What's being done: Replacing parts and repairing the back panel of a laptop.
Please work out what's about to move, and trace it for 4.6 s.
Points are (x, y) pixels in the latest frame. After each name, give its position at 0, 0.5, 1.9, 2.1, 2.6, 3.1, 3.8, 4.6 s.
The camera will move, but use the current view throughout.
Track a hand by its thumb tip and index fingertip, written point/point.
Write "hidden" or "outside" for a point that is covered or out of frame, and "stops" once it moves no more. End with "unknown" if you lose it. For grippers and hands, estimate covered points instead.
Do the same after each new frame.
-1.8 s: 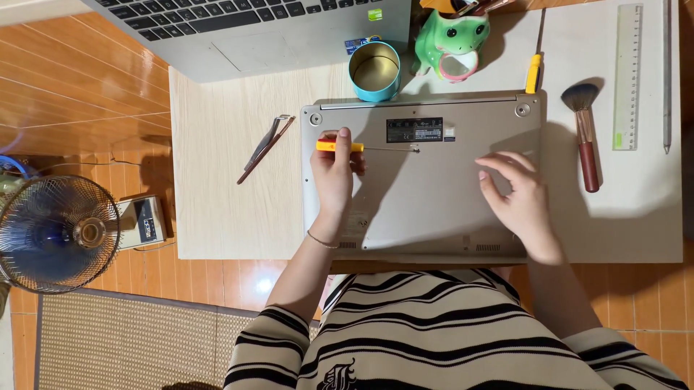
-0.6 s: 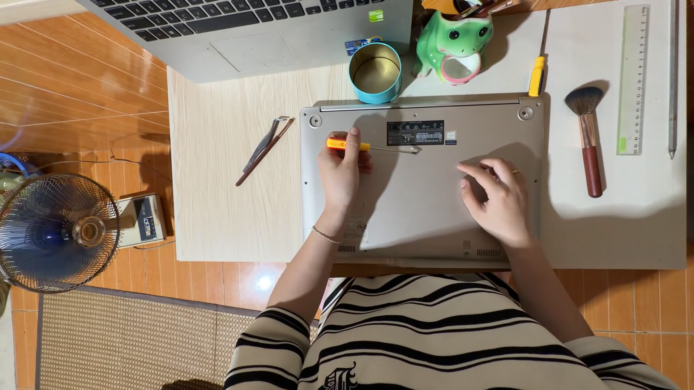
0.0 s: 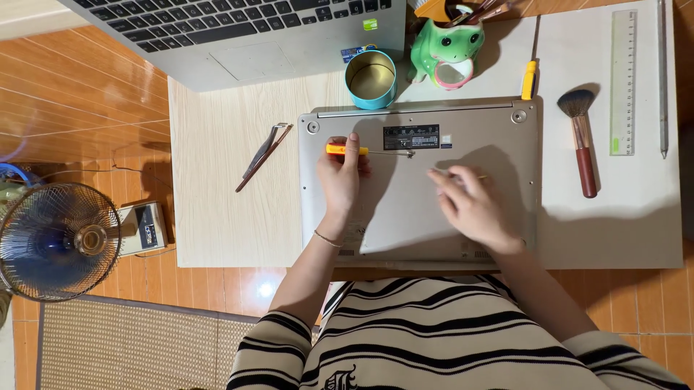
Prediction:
yellow and red handled screwdriver: (362, 151) (361, 150) (363, 130) (364, 130) (367, 132) (367, 132) (305, 185) (302, 185)
left hand: (354, 135)/(356, 145) (351, 135)/(354, 146) (350, 120)/(355, 128) (352, 120)/(356, 127) (357, 122)/(358, 129) (357, 123)/(357, 130) (288, 178)/(297, 182) (285, 179)/(295, 183)
right hand: (440, 193)/(431, 174) (411, 184)/(408, 161) (418, 165)/(421, 153) (418, 165)/(421, 152) (418, 164)/(420, 152) (419, 136)/(409, 124) (410, 124)/(413, 118) (411, 118)/(414, 115)

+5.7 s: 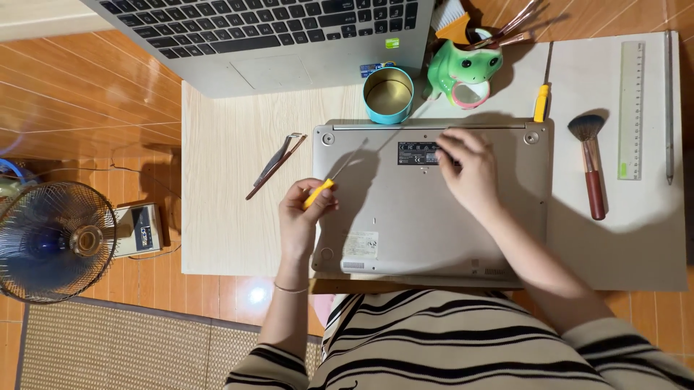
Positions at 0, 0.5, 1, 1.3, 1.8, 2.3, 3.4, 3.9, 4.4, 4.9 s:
yellow and red handled screwdriver: (326, 184) (397, 129) (414, 121) hidden hidden hidden hidden hidden hidden hidden
left hand: (317, 187)/(318, 184) (408, 129)/(398, 127) (417, 120)/(407, 125) (422, 121)/(414, 126) (442, 134)/(439, 133) (441, 131)/(431, 127) (455, 144)/(453, 142) (450, 144)/(454, 144) (446, 148)/(460, 146) (443, 143)/(447, 140)
right hand: (438, 153)/(440, 140) (418, 169)/(437, 145) (418, 169)/(437, 144) (419, 169)/(437, 144) (418, 171)/(435, 149) (419, 168)/(437, 147) (417, 172)/(434, 149) stops

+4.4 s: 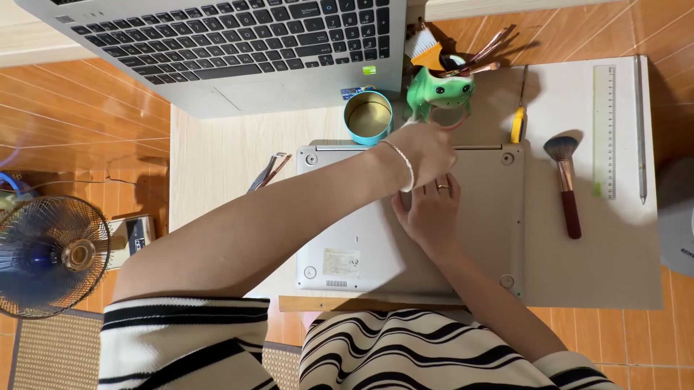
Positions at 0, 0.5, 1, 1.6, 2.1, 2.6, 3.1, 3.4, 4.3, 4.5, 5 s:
yellow and red handled screwdriver: hidden hidden hidden (344, 155) (329, 193) (366, 159) (387, 156) hidden hidden hidden hidden
left hand: (421, 170)/(436, 168) (418, 165)/(423, 162) (410, 159)/(410, 156) (334, 171)/(347, 157) (330, 197)/(329, 188) (373, 161)/(363, 161) (389, 156)/(373, 159) (410, 143)/(408, 143) (419, 157)/(421, 160) (423, 156)/(420, 142) (429, 151)/(419, 130)
right hand: (397, 193)/(411, 172) (396, 193)/(411, 172) (396, 192)/(413, 171) (395, 188)/(411, 158) (394, 190)/(404, 158) (408, 181)/(410, 170) (408, 182)/(409, 167) stops

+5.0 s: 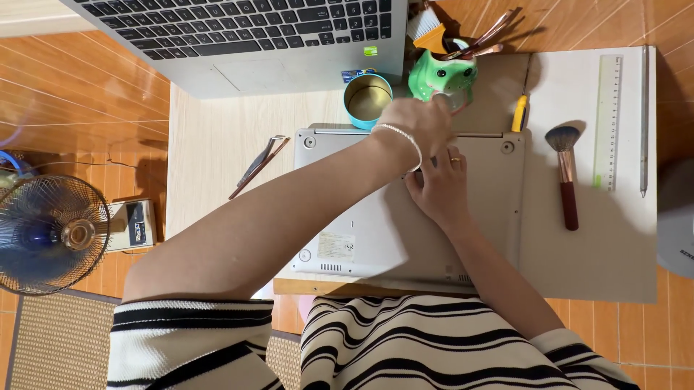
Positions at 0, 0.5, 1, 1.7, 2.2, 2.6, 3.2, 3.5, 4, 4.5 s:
yellow and red handled screwdriver: hidden hidden hidden hidden (352, 141) (328, 201) (371, 175) (375, 170) stops
left hand: (437, 139)/(428, 117) (419, 135)/(419, 128) (422, 142)/(426, 135) (429, 159)/(460, 156) (354, 154)/(386, 129) (312, 190)/(322, 183) (366, 182)/(366, 169) (370, 179)/(371, 163) stops
right hand: (411, 173)/(419, 152) (414, 169)/(417, 157) (414, 170)/(419, 157) (412, 174)/(420, 153) (412, 169)/(416, 151) (416, 170)/(413, 149) (420, 213)/(418, 200) stops

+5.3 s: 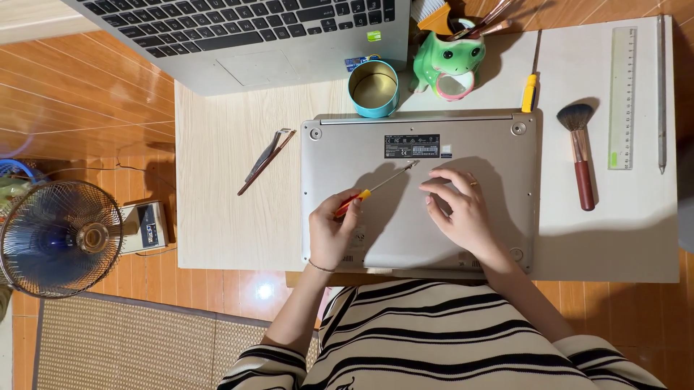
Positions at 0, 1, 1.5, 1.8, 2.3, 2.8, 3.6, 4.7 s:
yellow and red handled screwdriver: (364, 194) (369, 192) (368, 190) (366, 192) (341, 195) (311, 197) (290, 200) (284, 211)
left hand: (357, 201)/(357, 192) (363, 199)/(363, 189) (358, 191)/(358, 187) (357, 192)/(357, 194) (329, 194)/(335, 195) (295, 198)/(311, 200) (281, 211)/(289, 203) (289, 224)/(287, 210)
right hand: (429, 198)/(425, 189) (429, 200)/(425, 190) (428, 199)/(424, 187) (419, 197)/(416, 165) (406, 190)/(413, 162) (408, 186)/(411, 164) (418, 192)/(407, 166) (411, 170)/(413, 167)

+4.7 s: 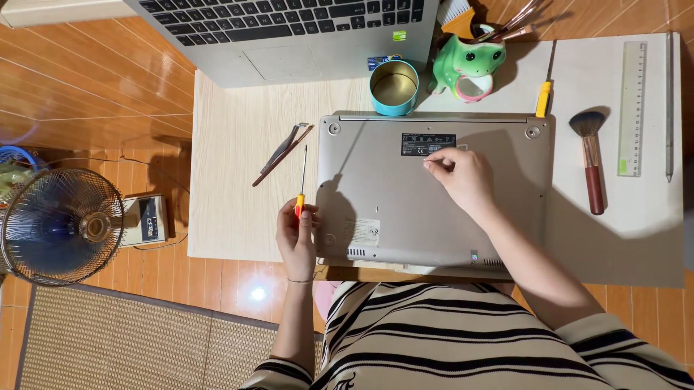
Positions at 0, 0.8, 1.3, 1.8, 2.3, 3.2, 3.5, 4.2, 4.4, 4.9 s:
yellow and red handled screwdriver: (300, 199) (387, 155) (418, 155) (422, 152) (424, 153) hidden hidden hidden hidden hidden
left hand: (306, 212)/(303, 199) (388, 160)/(385, 149) (416, 159)/(404, 163) (417, 157)/(405, 161) (420, 155)/(408, 161) (454, 147)/(455, 142) (446, 154)/(455, 143) (460, 163)/(507, 135) (443, 150)/(451, 105) (449, 158)/(477, 124)
right hand: (427, 164)/(428, 161) (425, 189)/(440, 200) (434, 192)/(447, 201) (432, 188)/(450, 201) (430, 187)/(448, 198) (436, 208)/(438, 180) (437, 202)/(437, 177) (437, 201)/(444, 197) (440, 198)/(441, 189) (438, 199)/(445, 197)

